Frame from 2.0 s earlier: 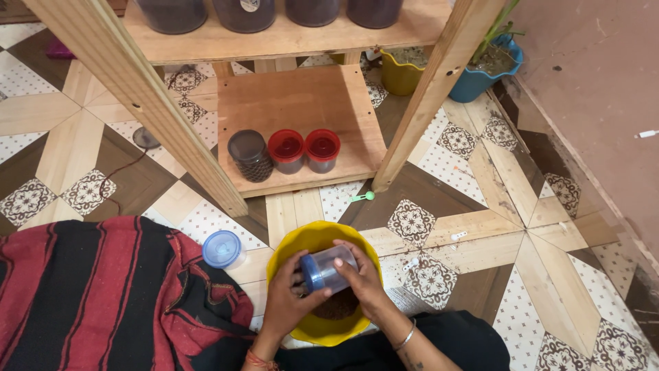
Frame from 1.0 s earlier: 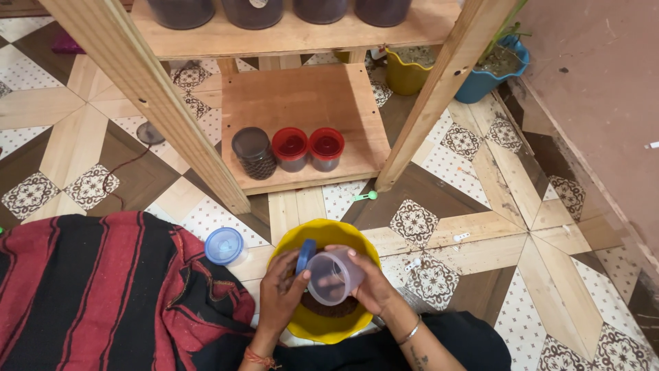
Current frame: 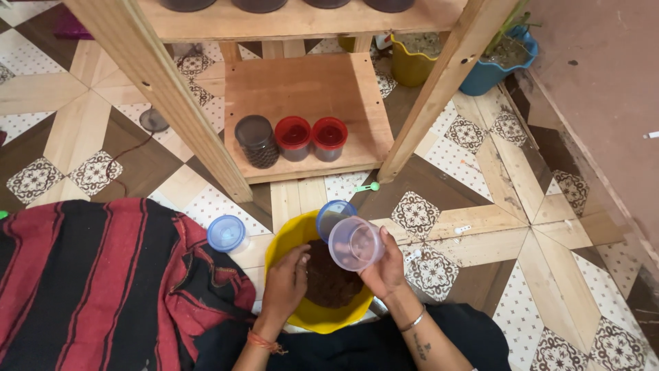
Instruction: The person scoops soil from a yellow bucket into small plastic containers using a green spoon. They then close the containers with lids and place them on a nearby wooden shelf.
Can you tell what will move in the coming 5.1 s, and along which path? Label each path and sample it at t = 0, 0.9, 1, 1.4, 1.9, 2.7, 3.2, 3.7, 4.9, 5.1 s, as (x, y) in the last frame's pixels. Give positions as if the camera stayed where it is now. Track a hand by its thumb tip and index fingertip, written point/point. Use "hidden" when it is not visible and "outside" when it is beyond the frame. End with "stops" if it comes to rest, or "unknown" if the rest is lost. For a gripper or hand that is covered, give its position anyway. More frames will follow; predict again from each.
clear plastic container: (355, 244) (348, 250) (348, 250) (347, 252) (346, 253) (345, 254) (344, 255) (345, 255) (345, 253) (340, 252)
blue round lid: (336, 220) (329, 223) (330, 223) (329, 224) stops
small green spoon: (305, 283) (313, 283) (313, 278) (317, 272) (321, 275) (326, 280) (330, 290) (331, 288) (295, 251) (290, 249)
left hand: (305, 258)/(308, 243) (302, 283)/(306, 274) (300, 280)/(305, 273) (310, 279)/(318, 268) (313, 281)/(314, 275) (321, 282)/(325, 279) (324, 288)/(325, 284) (334, 282)/(338, 272) (289, 244)/(290, 247) (284, 244)/(285, 245)
right hand: (386, 226)/(352, 219) (377, 234)/(346, 222) (377, 234)/(346, 222) (376, 235)/(346, 223) (374, 235)/(345, 223) (373, 236)/(343, 223) (372, 236)/(342, 224) (372, 236)/(341, 225) (372, 234)/(342, 224) (364, 233)/(340, 225)

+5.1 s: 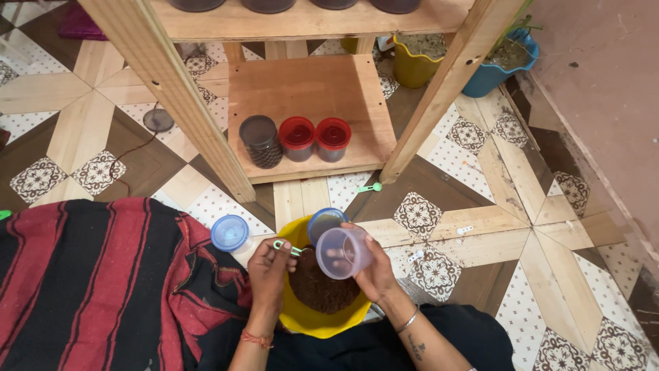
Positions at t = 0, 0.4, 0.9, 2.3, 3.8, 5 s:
clear plastic container: (343, 253) (334, 255) (339, 252) (340, 253) (338, 253) (382, 218)
blue round lid: (327, 227) (320, 233) (327, 226) (326, 225) (324, 227) (365, 198)
small green spoon: (293, 249) (314, 253) (297, 243) hidden (301, 252) (312, 255)
left hand: (287, 244)/(288, 245) (311, 259)/(307, 253) (290, 249)/(286, 244) (315, 292)/(321, 289) (283, 256)/(291, 245) (298, 266)/(308, 254)
right hand: (367, 234)/(343, 226) (353, 234)/(333, 236) (361, 236)/(340, 229) (363, 236)/(341, 228) (359, 236)/(339, 231) (406, 202)/(382, 204)

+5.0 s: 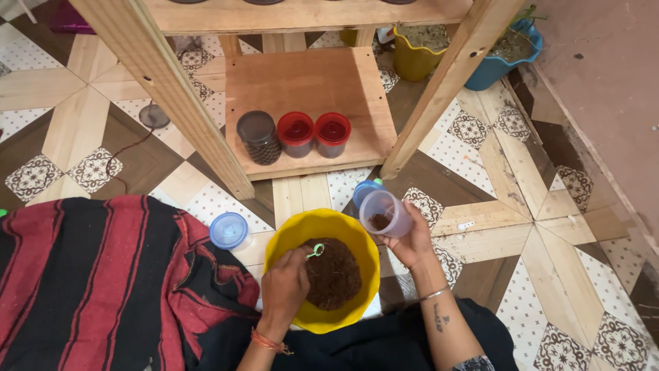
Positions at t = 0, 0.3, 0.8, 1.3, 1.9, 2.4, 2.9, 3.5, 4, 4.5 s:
clear plastic container: (384, 214) (378, 216) (389, 216) (344, 244) (348, 237) (337, 241) (342, 240) stops
blue round lid: (367, 194) (371, 204) (379, 223) (387, 244) stops
small green spoon: (314, 253) (314, 255) (329, 267) (329, 284) (318, 268) (296, 241) (300, 238) (324, 286) (316, 260) (292, 239)
left hand: (300, 263)/(309, 251) (301, 266)/(310, 254) (313, 280)/(330, 265) (317, 291)/(334, 280) (306, 274)/(319, 262) (282, 250)/(289, 236) (288, 249)/(292, 235) (312, 293)/(327, 284) (306, 256)/(314, 251) (280, 246)/(284, 238)
right hand: (408, 198)/(384, 200) (399, 201)/(373, 204) (415, 206)/(379, 203) (368, 226)/(339, 227) (374, 223)/(344, 221) (361, 227)/(336, 225) (368, 225)/(341, 223) stops

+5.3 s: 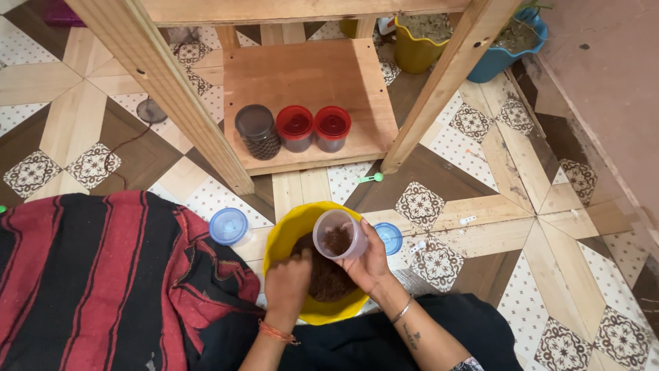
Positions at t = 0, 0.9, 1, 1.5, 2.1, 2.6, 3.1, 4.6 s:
small green spoon: hidden (322, 272) (321, 267) (303, 241) (320, 234) (326, 256) (331, 273) (300, 228)
left hand: (300, 263)/(302, 259) (313, 262)/(315, 258) (309, 254)/(310, 250) (286, 238)/(287, 233) (301, 249)/(303, 245) (325, 273)/(328, 271) (322, 267)/(326, 261) (286, 240)/(285, 233)

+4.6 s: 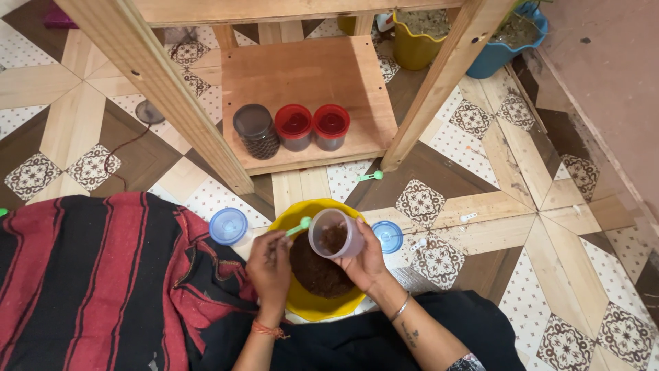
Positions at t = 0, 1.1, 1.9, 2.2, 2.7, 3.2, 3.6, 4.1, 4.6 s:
small green spoon: (298, 228) (326, 280) (293, 235) (284, 229) (300, 228) (324, 277) (327, 270) (291, 230) (294, 225)
left hand: (283, 240)/(282, 232) (316, 273)/(325, 270) (277, 238)/(282, 234) (267, 238)/(271, 231) (284, 240)/(290, 233) (314, 271)/(323, 271) (314, 261)/(321, 257) (273, 238)/(275, 233) (276, 244)/(278, 237)
right hand: (359, 218)/(335, 216) (362, 218)/(336, 216) (366, 217)/(338, 215) (360, 218)/(336, 216) (359, 220)/(335, 216) (362, 220)/(336, 216) (365, 221)/(340, 217) (372, 221)/(347, 217) (361, 224)/(339, 218)

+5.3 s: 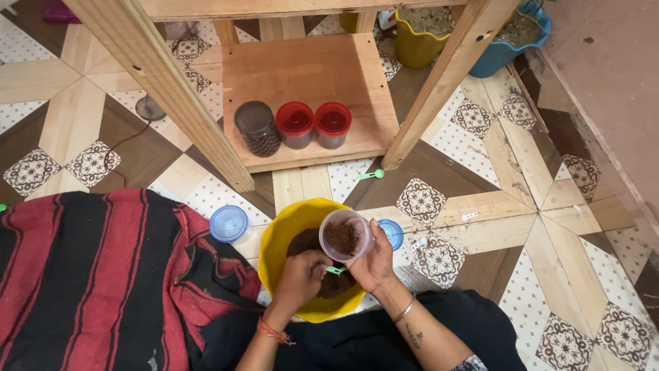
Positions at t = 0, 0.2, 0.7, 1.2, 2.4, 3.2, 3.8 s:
clear plastic container: (345, 236) (346, 236) (347, 236) (339, 237) (357, 225) (358, 226) (354, 230)
small green spoon: (335, 270) (331, 270) (295, 232) (330, 239) (348, 226) (348, 227) (344, 230)
left hand: (322, 267)/(329, 263) (316, 263)/(322, 259) (277, 236)/(279, 231) (306, 248)/(312, 236) (321, 255)/(320, 245) (321, 259)/(321, 254) (303, 254)/(303, 224)
right hand: (375, 219)/(347, 215) (375, 219)/(347, 214) (377, 220)/(347, 214) (365, 220)/(340, 216) (389, 215)/(360, 207) stops

